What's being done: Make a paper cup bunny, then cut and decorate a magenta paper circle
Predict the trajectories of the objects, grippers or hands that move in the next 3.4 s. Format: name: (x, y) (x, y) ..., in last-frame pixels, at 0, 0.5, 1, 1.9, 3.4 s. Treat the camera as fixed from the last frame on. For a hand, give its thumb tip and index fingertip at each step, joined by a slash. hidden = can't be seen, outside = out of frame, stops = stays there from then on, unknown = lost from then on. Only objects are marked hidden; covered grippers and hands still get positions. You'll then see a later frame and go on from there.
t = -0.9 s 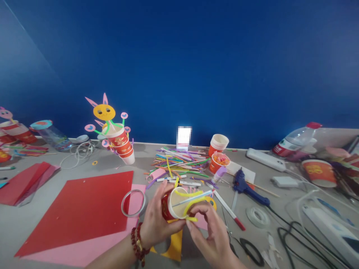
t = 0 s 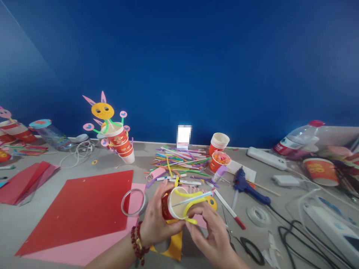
red paper cup with yellow arms and white straw: (176, 204) (176, 204) (176, 204) (176, 205) (168, 225)
left hand: (182, 217)/(165, 182) (181, 220)/(166, 184) (181, 219)/(167, 184) (185, 219)/(167, 178) (160, 204)/(184, 216)
right hand: (190, 220)/(190, 220) (191, 222)/(190, 222) (191, 220)/(190, 222) (190, 223)/(188, 220) (174, 188)/(180, 192)

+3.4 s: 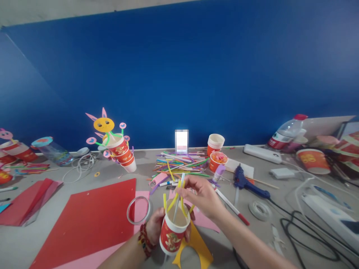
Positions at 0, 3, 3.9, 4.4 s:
red paper cup with yellow arms and white straw: (174, 226) (169, 222) (166, 220) (170, 224)
left hand: (164, 207)/(189, 217) (158, 213)/(185, 200) (155, 203)/(186, 199) (159, 212)/(185, 203)
right hand: (176, 190)/(182, 194) (192, 213)/(187, 209) (191, 215)/(187, 213) (187, 227)/(189, 204)

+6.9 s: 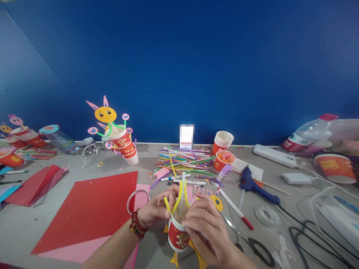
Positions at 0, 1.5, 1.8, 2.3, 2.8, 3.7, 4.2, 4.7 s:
red paper cup with yellow arms and white straw: (179, 228) (179, 227) (178, 226) (178, 225) (177, 224) (178, 224) (179, 218) (182, 212)
left hand: (170, 217)/(170, 209) (171, 213)/(180, 196) (172, 211)/(184, 195) (173, 209)/(186, 194) (173, 209)/(185, 195) (173, 209)/(186, 194) (174, 207)/(182, 192) (176, 203)/(175, 199)

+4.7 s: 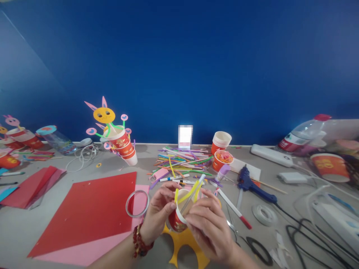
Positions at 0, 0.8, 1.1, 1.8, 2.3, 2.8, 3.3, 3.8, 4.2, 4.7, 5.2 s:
red paper cup with yellow arms and white straw: (181, 211) (188, 210) (194, 224) (195, 226) (195, 226) (190, 211) (157, 182) (136, 201) (148, 207) (151, 209) (145, 203)
yellow bunny face with pink ears: (215, 204) (215, 204) (215, 204) (215, 204) (215, 204) (215, 204) (215, 204) (215, 204) (214, 200) (209, 193) (207, 197)
left hand: (175, 203)/(174, 199) (190, 234)/(179, 193) (193, 255)/(190, 202) (192, 258)/(191, 204) (192, 257)/(192, 205) (189, 236)/(181, 192) (155, 178)/(149, 166) (136, 197)/(130, 181) (152, 205)/(143, 183) (154, 204)/(150, 187) (149, 198)/(143, 185)
right hand: (194, 222)/(185, 224) (219, 194)/(213, 193) (195, 202)/(194, 199) (192, 201)/(192, 206) (191, 201)/(192, 206) (210, 188)/(197, 188) (204, 182)/(202, 185) (215, 202)/(216, 196) (216, 205)/(217, 198) (219, 203)/(214, 206) (217, 214)/(209, 214)

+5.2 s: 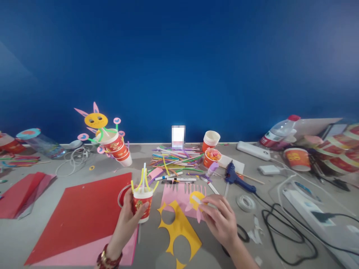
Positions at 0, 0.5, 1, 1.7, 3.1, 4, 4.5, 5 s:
red paper cup with yellow arms and white straw: (142, 205) (148, 209) (155, 211) (151, 201) stops
yellow bunny face with pink ears: (197, 200) (192, 198) (191, 198) (176, 201) (181, 190) (178, 195) stops
left hand: (146, 199)/(139, 186) (153, 205)/(143, 185) (157, 207)/(149, 185) (175, 213)/(176, 218) (175, 192)/(175, 197) (175, 198)/(177, 201) stops
right hand: (207, 207)/(199, 208) (202, 204)/(196, 202) (201, 205)/(195, 205) (189, 218)/(177, 215) (184, 192)/(186, 188) (182, 198)/(177, 195) stops

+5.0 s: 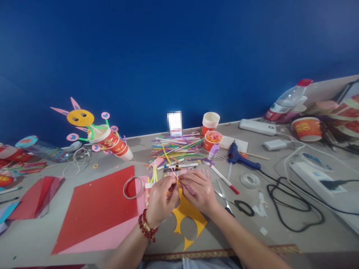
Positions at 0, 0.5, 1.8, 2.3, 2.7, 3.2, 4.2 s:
red paper cup with yellow arms and white straw: (149, 191) (149, 191) (149, 191) (149, 191) (149, 191) (149, 191) (156, 201)
yellow bunny face with pink ears: (178, 182) (178, 181) (176, 176) (183, 191) (178, 188) (177, 178) (182, 171)
left hand: (176, 186)/(179, 188) (177, 187)/(180, 188) (168, 179)/(170, 184) (179, 188)/(183, 190) (180, 186)/(184, 191) (173, 179)/(172, 183) (158, 172)/(155, 172)
right hand: (184, 185)/(176, 183) (183, 185)/(177, 183) (197, 167)/(200, 176) (185, 185)/(177, 180) (186, 185)/(187, 185) (184, 182)/(187, 180) (187, 173)/(190, 177)

